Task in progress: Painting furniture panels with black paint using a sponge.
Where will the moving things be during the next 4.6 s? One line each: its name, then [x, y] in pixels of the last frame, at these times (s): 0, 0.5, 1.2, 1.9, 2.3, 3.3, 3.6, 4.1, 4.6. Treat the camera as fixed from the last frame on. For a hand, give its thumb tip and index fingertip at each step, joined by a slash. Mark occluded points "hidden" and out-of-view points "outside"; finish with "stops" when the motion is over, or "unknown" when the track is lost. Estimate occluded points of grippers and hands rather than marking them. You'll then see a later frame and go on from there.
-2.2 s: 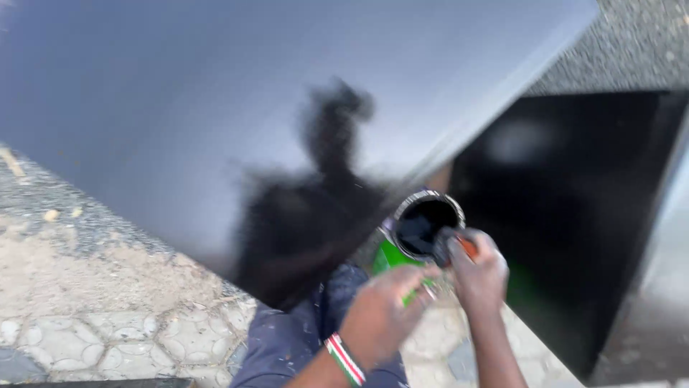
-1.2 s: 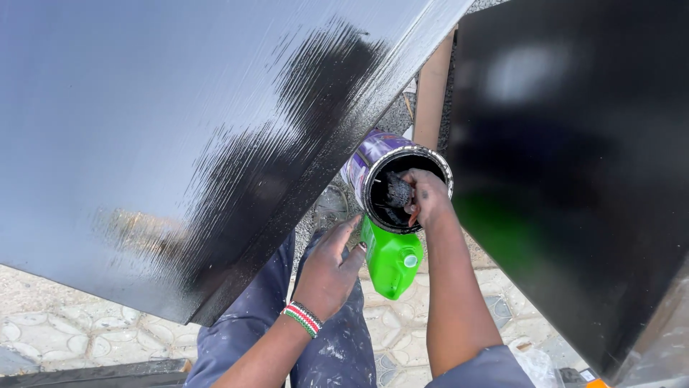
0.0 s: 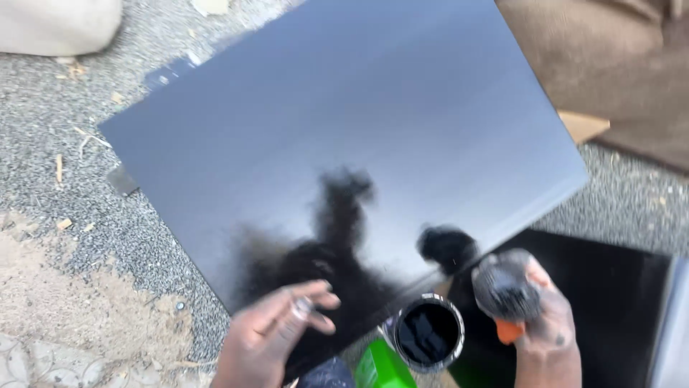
paint-soaked sponge wrapped in orange cloth: [506, 295] [381, 54] [516, 6] [494, 38] [331, 141] [354, 90] [409, 39] outside hidden
left hand: [305, 307]/[322, 288] [201, 30]/[212, 24] [289, 12]/[306, 32] [298, 21]/[307, 38] [311, 15]/[305, 47] [304, 11]/[297, 53] [310, 14]/[301, 57] [288, 40]/[309, 35] [230, 17]/outside
right hand: [521, 272]/[492, 260] [369, 53]/[381, 49] [508, 9]/[530, 3] [487, 26]/[504, 17] [328, 146]/[335, 145] [350, 91]/[359, 95] [121, 205]/[125, 187] outside [80, 229]/[93, 223]

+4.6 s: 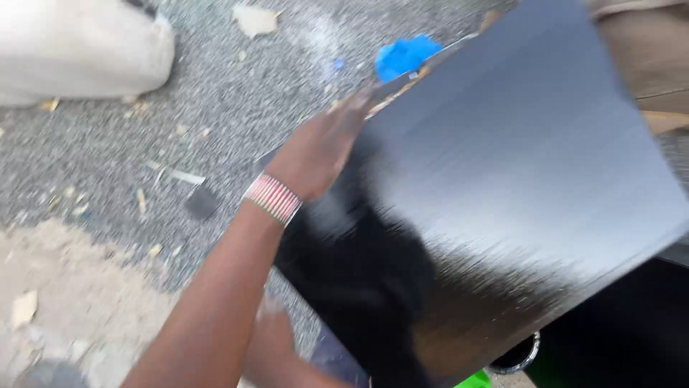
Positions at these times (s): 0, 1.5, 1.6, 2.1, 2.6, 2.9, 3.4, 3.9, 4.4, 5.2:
paint-soaked sponge wrapped in orange cloth: hidden outside outside [333, 183] [468, 342] [525, 362] [487, 309] [495, 325] [530, 354] [435, 105]
left hand: [356, 130]/[372, 92] [379, 113]/[380, 92] [335, 117]/[342, 98] [219, 118]/[232, 103] [447, 387]/[455, 363] outside outside/[467, 359] outside/[471, 361] outside [200, 178]/[223, 161]
right hand: [232, 312]/[237, 303] outside outside [336, 188]/[347, 177] [456, 337]/[476, 331] [524, 361]/[532, 352] [488, 312]/[488, 305] [502, 318]/[501, 317] [540, 343]/[529, 333] [423, 99]/[438, 100]

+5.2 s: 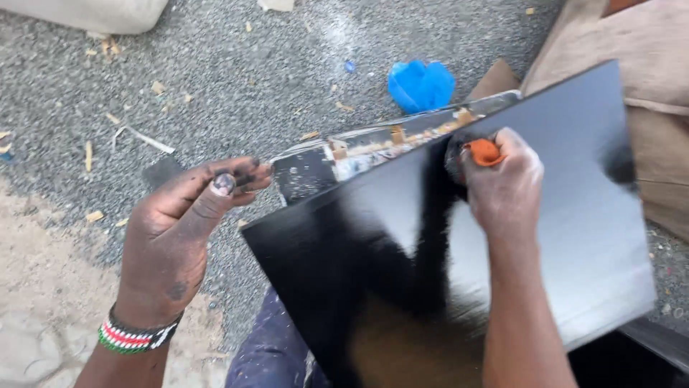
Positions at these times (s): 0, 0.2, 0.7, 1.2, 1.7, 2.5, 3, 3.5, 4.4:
paint-soaked sponge wrapped in orange cloth: [474, 153] [231, 268] [588, 99] [503, 130] [327, 176] [503, 100] [657, 58] [634, 100] [564, 319]
left hand: [224, 181]/[247, 162] [228, 145]/[249, 126] [359, 154]/[365, 142] [243, 143]/[262, 133] [128, 200]/[156, 178] [354, 215]/[363, 202] [520, 277]/[520, 264] [554, 317]/[550, 301] outside
right hand: [463, 144]/[478, 149] [257, 267]/[252, 244] [589, 98]/[597, 92] [497, 129]/[512, 125] [326, 175]/[326, 183] [467, 124]/[470, 128] [665, 60]/[673, 47] [660, 99]/[649, 91] [571, 318]/[570, 305]

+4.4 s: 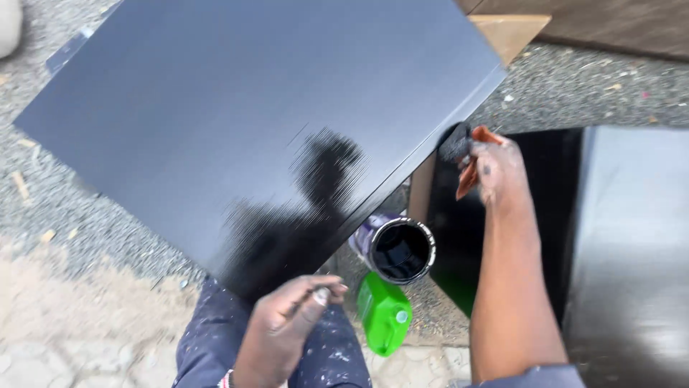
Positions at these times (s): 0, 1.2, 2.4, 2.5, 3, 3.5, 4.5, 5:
paint-soaked sponge wrapped in orange cloth: [465, 149] [214, 246] [152, 314] [217, 327] [339, 315] [314, 275] [340, 225] [337, 226]
left hand: [327, 302]/[340, 288] [56, 355]/[86, 332] [66, 371]/[87, 352] [126, 363]/[141, 347] [320, 335]/[317, 320] [313, 291]/[318, 291] [335, 235]/[336, 237] [331, 233]/[331, 232]
right hand: [469, 143]/[467, 133] [218, 251]/[209, 235] [144, 311]/[164, 303] [216, 314]/[228, 309] [341, 320]/[340, 317] [332, 289]/[332, 285] [346, 193]/[346, 202] [347, 193]/[343, 192]

